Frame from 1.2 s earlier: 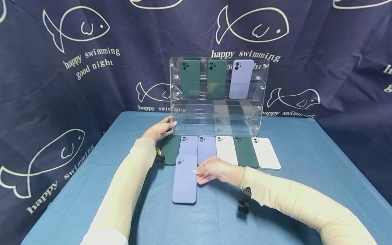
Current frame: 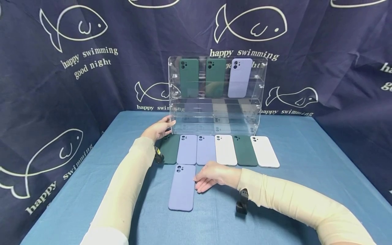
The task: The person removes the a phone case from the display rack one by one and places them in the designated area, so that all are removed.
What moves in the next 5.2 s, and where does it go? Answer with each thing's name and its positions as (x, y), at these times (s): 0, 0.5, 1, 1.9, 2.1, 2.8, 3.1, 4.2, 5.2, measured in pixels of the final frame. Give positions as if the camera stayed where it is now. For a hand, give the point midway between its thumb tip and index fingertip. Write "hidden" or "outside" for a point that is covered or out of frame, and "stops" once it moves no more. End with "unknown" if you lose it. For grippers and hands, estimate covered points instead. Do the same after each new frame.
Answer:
right hand: (198, 183) (199, 177) (201, 166) (216, 136) (222, 128) (241, 100) (250, 88) (252, 75) (253, 70)

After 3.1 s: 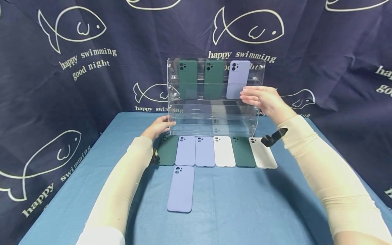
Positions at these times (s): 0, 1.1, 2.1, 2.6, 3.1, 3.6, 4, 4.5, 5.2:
lavender phone case: (238, 80) (238, 80) (240, 74) (244, 62) (243, 62) (232, 82) (218, 102) (212, 125) (211, 146)
right hand: (248, 90) (250, 77) (251, 72) (255, 62) (254, 62) (244, 80) (232, 101) (224, 123) (224, 143)

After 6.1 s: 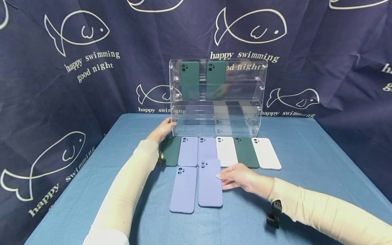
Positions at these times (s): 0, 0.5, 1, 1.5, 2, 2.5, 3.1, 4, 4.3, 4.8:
lavender phone case: (210, 182) (211, 189) (208, 190) stops
right hand: (221, 178) (222, 185) (223, 185) (223, 181) (224, 179) (225, 175) (230, 154) (241, 103) (239, 92) (238, 77)

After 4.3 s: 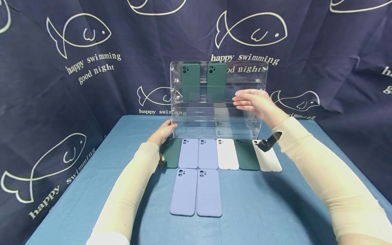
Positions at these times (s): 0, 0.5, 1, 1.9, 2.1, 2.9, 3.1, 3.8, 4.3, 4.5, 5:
dark green phone case: (216, 82) (216, 82) (216, 82) (216, 83) (216, 82) (218, 76) (220, 70) (233, 62) (234, 76) (235, 84) (235, 110)
right hand: (240, 94) (239, 79) (237, 69) (228, 80) (228, 80) (230, 75) (232, 71) (245, 64) (247, 75) (249, 83) (249, 108)

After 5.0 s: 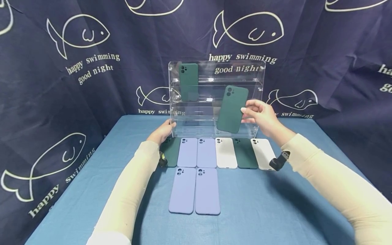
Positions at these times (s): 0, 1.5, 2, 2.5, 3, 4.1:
dark green phone case: (232, 109) (233, 183) (233, 190) stops
right hand: (246, 108) (245, 177) (244, 186) (246, 187) (246, 184) (239, 161)

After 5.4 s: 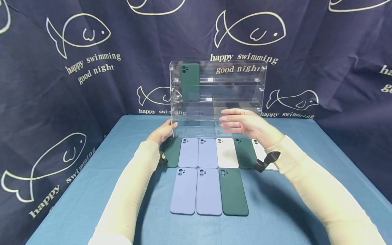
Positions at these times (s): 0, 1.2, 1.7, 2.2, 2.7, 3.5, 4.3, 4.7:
dark green phone case: (190, 82) (190, 82) (190, 82) (191, 83) (191, 83) (194, 71) (208, 61) (213, 66)
right hand: (227, 115) (209, 75) (204, 72) (202, 78) (202, 79) (207, 67) (220, 56) (226, 61)

